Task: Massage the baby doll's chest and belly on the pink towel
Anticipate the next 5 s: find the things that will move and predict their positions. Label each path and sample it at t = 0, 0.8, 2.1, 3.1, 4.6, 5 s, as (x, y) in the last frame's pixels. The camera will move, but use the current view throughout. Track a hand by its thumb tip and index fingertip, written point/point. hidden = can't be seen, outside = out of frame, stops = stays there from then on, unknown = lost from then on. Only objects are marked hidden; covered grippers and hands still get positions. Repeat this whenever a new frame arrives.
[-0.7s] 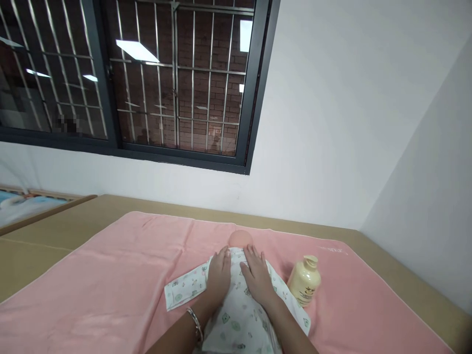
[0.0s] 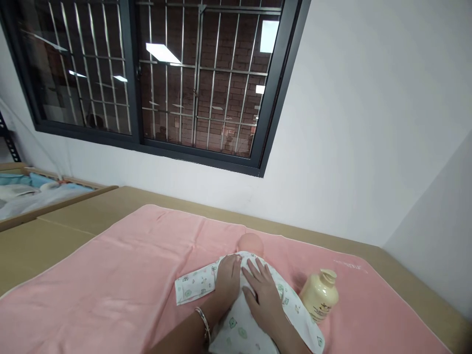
left hand: (237, 257)/(244, 259) (238, 256)/(245, 262) (246, 262)/(242, 259) (245, 265)/(245, 263) (247, 268)/(248, 259) (247, 268)/(249, 259)
right hand: (249, 283)/(243, 266) (257, 284)/(253, 269) (260, 262)/(258, 267) (256, 267)/(255, 269) stops

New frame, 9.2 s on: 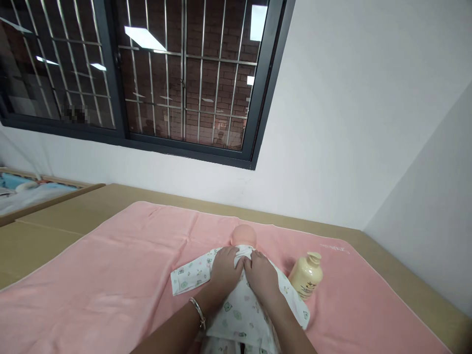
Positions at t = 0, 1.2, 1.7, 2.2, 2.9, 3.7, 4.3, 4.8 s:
left hand: (240, 256)/(240, 251) (239, 255)/(237, 248) (241, 257)/(244, 251) (240, 257)/(240, 250) (239, 257)/(240, 254) (241, 257)/(238, 249) (240, 258)/(238, 249) (228, 241)/(229, 237)
right hand: (248, 257)/(249, 253) (249, 253)/(252, 250) (248, 256)/(250, 247) (248, 255)/(250, 251) (250, 259)/(252, 260) (249, 257)/(253, 248) (248, 258)/(252, 249) (240, 261)/(243, 245)

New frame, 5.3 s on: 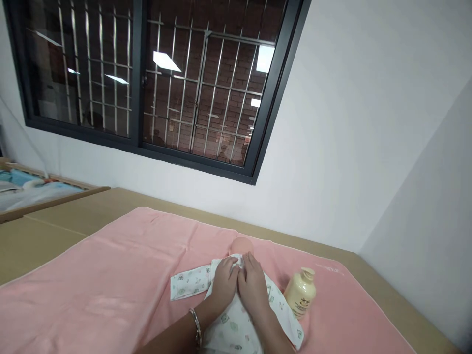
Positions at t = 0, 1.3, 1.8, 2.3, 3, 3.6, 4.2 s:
right hand: (241, 268)/(240, 254) (205, 347)/(201, 346) outside outside outside outside outside

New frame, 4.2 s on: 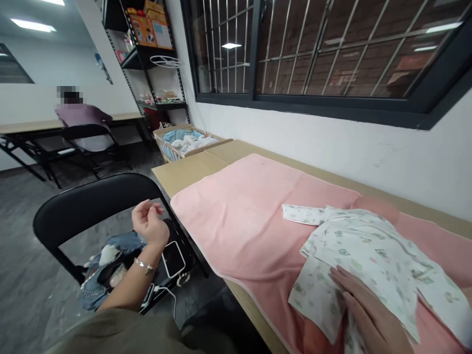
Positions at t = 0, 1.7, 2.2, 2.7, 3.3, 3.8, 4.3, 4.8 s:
left hand: (152, 207)/(146, 199) (181, 245)/(163, 249) (180, 246)/(160, 252) (154, 229)/(130, 233) (274, 175)/(276, 163) outside outside (441, 240)/(467, 256)

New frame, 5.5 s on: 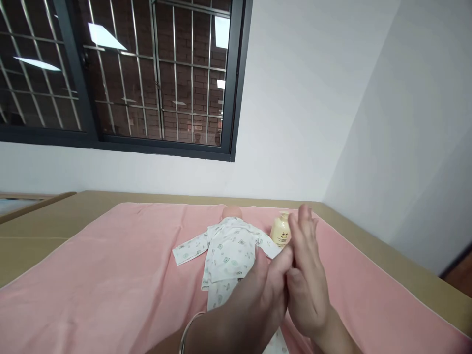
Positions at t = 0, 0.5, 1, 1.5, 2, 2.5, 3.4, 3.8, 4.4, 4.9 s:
left hand: (265, 233)/(309, 232) (239, 216)/(274, 214) (227, 223)/(250, 215) (248, 226)/(252, 203) (213, 209)/(216, 208) (227, 223)/(229, 219) (224, 223)/(228, 220) (228, 226)/(229, 221) (233, 226)/(230, 224) (233, 225)/(230, 225)
right hand: (290, 266)/(296, 215) (254, 260)/(264, 218) (214, 303)/(235, 242) (257, 260)/(257, 225) (226, 238)/(219, 229) (232, 233)/(226, 223) (233, 232)/(228, 223) (241, 220)/(237, 222) (240, 223)/(241, 226) (240, 225)/(240, 231)

